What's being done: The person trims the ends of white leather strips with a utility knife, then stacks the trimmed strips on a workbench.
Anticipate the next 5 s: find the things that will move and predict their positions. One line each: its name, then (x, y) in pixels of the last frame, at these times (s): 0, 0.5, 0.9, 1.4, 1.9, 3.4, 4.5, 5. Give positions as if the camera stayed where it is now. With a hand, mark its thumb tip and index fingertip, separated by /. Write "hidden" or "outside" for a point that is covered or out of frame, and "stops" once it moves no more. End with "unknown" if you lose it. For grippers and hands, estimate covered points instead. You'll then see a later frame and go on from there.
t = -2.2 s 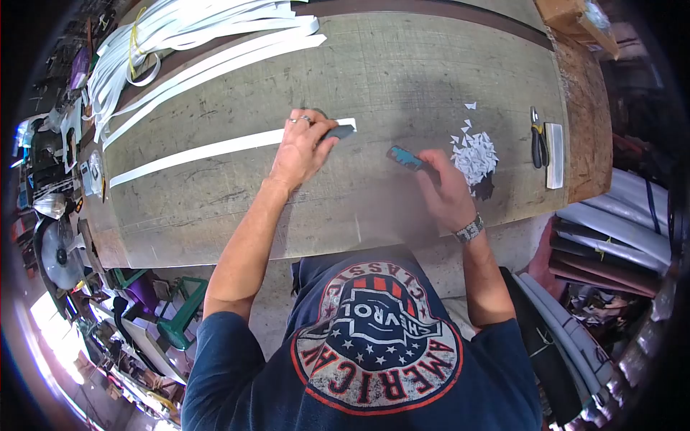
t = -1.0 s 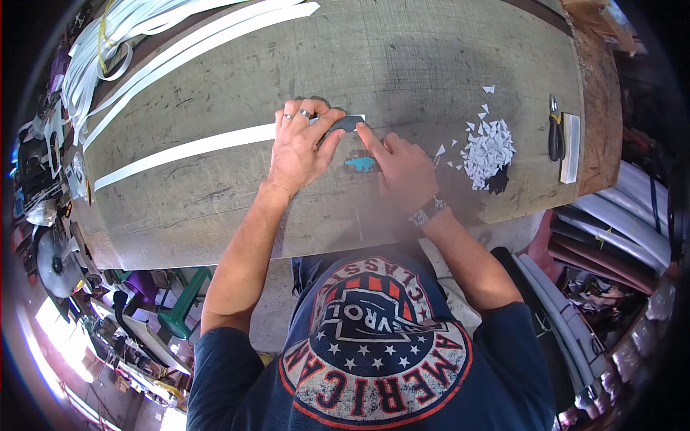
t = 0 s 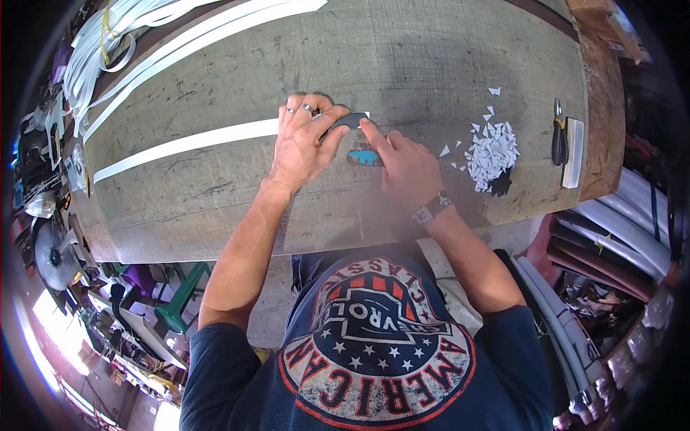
teal utility knife: (375, 158) (372, 158) (475, 159) (461, 178) (410, 147) (423, 216) (344, 168) (349, 159)
left hand: (345, 131)/(343, 112) (342, 135)/(351, 116) (343, 140)/(356, 120) (357, 146)/(361, 120) (358, 147)/(362, 120) (331, 134)/(361, 119) (343, 121)/(363, 117) (341, 120)/(364, 118)
right hand: (384, 163)/(367, 121) (384, 162)/(367, 121) (452, 135)/(443, 147) (441, 171)/(437, 160) (391, 144)/(389, 130) (422, 188)/(413, 181) (354, 153)/(359, 140) (360, 142)/(363, 134)

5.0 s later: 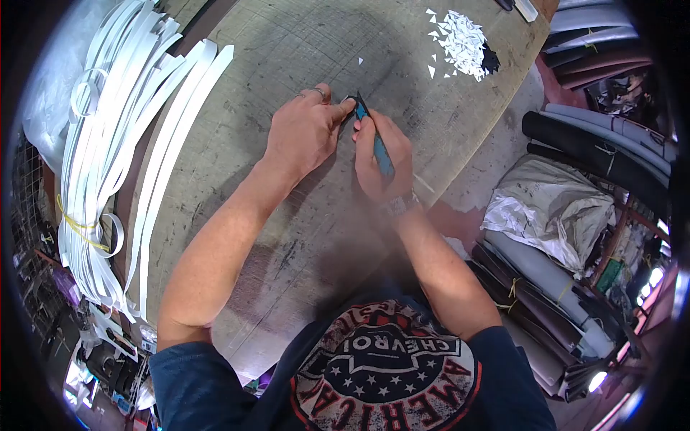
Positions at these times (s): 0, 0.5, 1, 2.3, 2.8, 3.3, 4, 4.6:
teal utility knife: (375, 138) (372, 144) (361, 146) (588, 113) (424, 82) (414, 61) stops
black pointed template: (348, 110) (349, 107) (349, 105) (294, 134) (297, 134) hidden hidden (296, 132)
white leather strip: (236, 218) (236, 218) (236, 218) (236, 218) (236, 218) (236, 218) (178, 186) (182, 192)
left hand: (335, 118)/(350, 101) (334, 116)/(350, 98) (337, 119)/(351, 103) (480, 37)/(454, 10) (329, 157)/(307, 139) (363, 169)/(348, 153) (146, 323)/(151, 326) (145, 317)/(140, 320)
right hand: (367, 120)/(362, 112) (365, 127)/(360, 119) (359, 136)/(357, 131) (611, 116)/(589, 101) (458, 104)/(465, 82) (370, 134)/(361, 122) (230, 54)/(240, 47) (249, 38)/(251, 18)

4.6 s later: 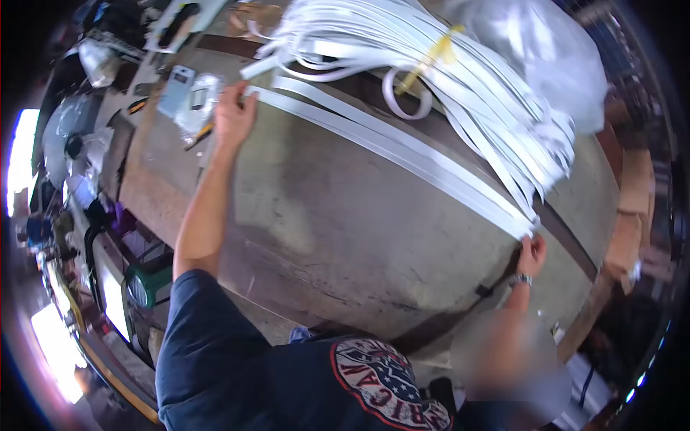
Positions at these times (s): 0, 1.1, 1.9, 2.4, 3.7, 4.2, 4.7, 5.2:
white leather strip: (397, 155) (414, 142) stops
white leather strip: hidden (428, 28) (484, 29) (591, 323) hidden (368, 223) (380, 218) (385, 220)
left hand: (254, 96)/(245, 84) (470, 39)/(472, 33) (566, 67)/(570, 49) unknown
right hand: (524, 236)/(534, 233) (488, 317)/(504, 308) (488, 315)/(503, 307) (544, 366)/(567, 349) unknown

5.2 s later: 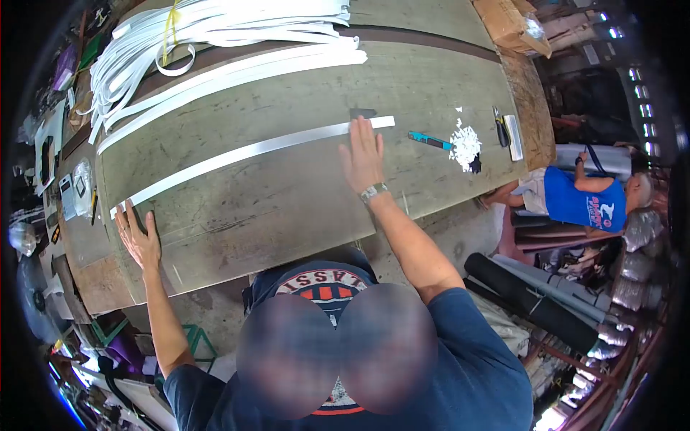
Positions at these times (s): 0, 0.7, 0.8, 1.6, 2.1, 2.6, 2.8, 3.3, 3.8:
teal utility knife: (431, 141) (423, 141) (420, 141) (420, 156) (413, 156) stops
black pointed template: (363, 113) (364, 114) (362, 112) (396, 133) stops
white leather strip: (246, 152) (265, 162) stops
left hand: (149, 213)/(128, 199) (359, 121)/(359, 111) (358, 120)/(356, 109) (394, 141)/(393, 126) (400, 140)/(399, 127) stops
right hand: (346, 146)/(358, 121) (430, 147)/(431, 139) (429, 147)/(430, 141) (424, 158)/(423, 143) (419, 159)/(412, 134) stops

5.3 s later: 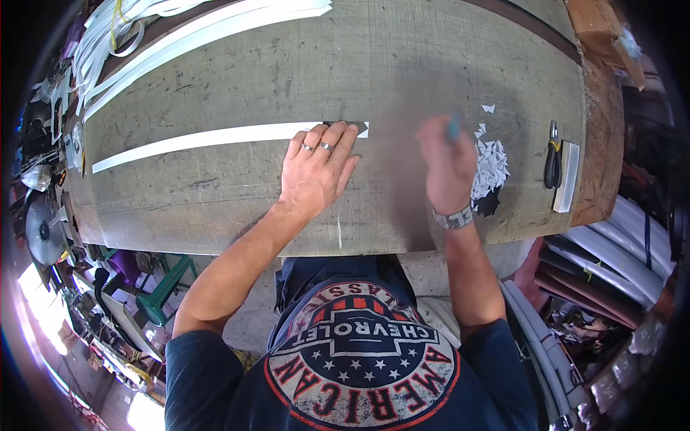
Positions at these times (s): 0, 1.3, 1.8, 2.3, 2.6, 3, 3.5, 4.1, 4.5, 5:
teal utility knife: (454, 129) (411, 157) (401, 156) (447, 165) (422, 226) (352, 194) (342, 181) (345, 179) (347, 177) (347, 171)
left hand: (351, 159)/(354, 128) (361, 157)/(361, 126) (364, 161)/(362, 128) (362, 158)/(363, 126) (334, 143)/(361, 129) (339, 129)/(359, 126) stops
right hand: (420, 130)/(414, 125) (392, 155)/(390, 138) (386, 153)/(383, 136) (425, 151)/(422, 148) (418, 203)/(411, 197) (357, 177)/(356, 166) (348, 167)/(352, 159) (351, 163)/(353, 157) (351, 160)/(353, 156) (351, 154)/(350, 152)

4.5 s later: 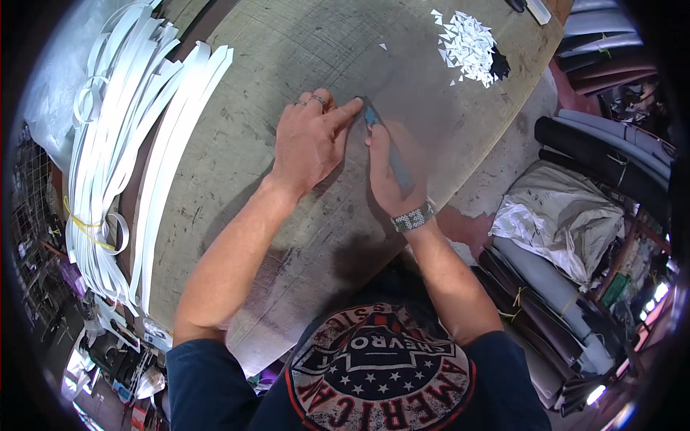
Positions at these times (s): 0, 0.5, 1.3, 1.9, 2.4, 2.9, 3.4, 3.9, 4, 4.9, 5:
teal utility knife: (389, 147) (385, 142) (379, 153) (421, 147) (625, 142) (553, 102) (409, 71) (409, 95) (409, 95) hidden hidden
black pointed template: (355, 110) (354, 107) (355, 108) (299, 150) (289, 158) (289, 158) (289, 158) (293, 161) (294, 162) (302, 171) (302, 171)
white leather strip: hidden hidden hidden (226, 265) (231, 257) (231, 257) (231, 257) (214, 289) (222, 258) (235, 249) (224, 237)
left hand: (343, 124)/(357, 104) (340, 123)/(357, 101) (337, 122)/(356, 100) (301, 175)/(306, 149) (423, 67)/(371, 38) (526, 71)/(499, 36) (596, 417)/(626, 375) (278, 230)/(261, 219) (277, 212)/(261, 201) (222, 276)/(217, 279) (197, 300)/(197, 304)
right hand: (378, 132)/(374, 127) (372, 128)/(370, 127) (367, 136)/(365, 139) (411, 130)/(398, 131) (629, 127)/(622, 105) (593, 57)/(587, 45) (408, 79)/(392, 58) (305, 156)/(283, 153) (312, 146)/(296, 138) (322, 111)/(320, 105) (331, 86)/(327, 81)

